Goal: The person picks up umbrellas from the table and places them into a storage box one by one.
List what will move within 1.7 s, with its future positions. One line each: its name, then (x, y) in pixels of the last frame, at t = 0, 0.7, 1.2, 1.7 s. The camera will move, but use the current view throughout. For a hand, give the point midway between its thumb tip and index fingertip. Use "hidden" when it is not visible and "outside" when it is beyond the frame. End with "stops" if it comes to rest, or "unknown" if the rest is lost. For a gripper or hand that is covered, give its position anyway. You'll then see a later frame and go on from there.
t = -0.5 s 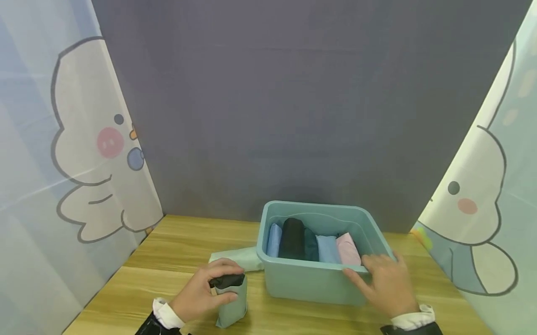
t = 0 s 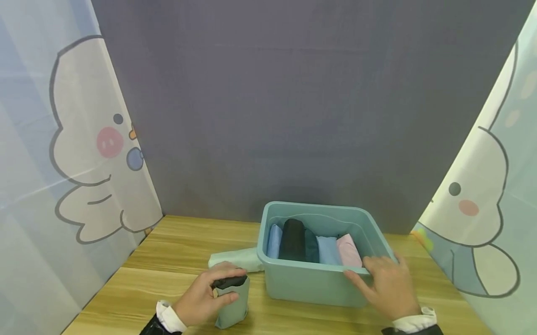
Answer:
gray-blue folded umbrella: (232, 301) (232, 293) (259, 259) hidden
left hand: (239, 290) (231, 267) (263, 219) unknown

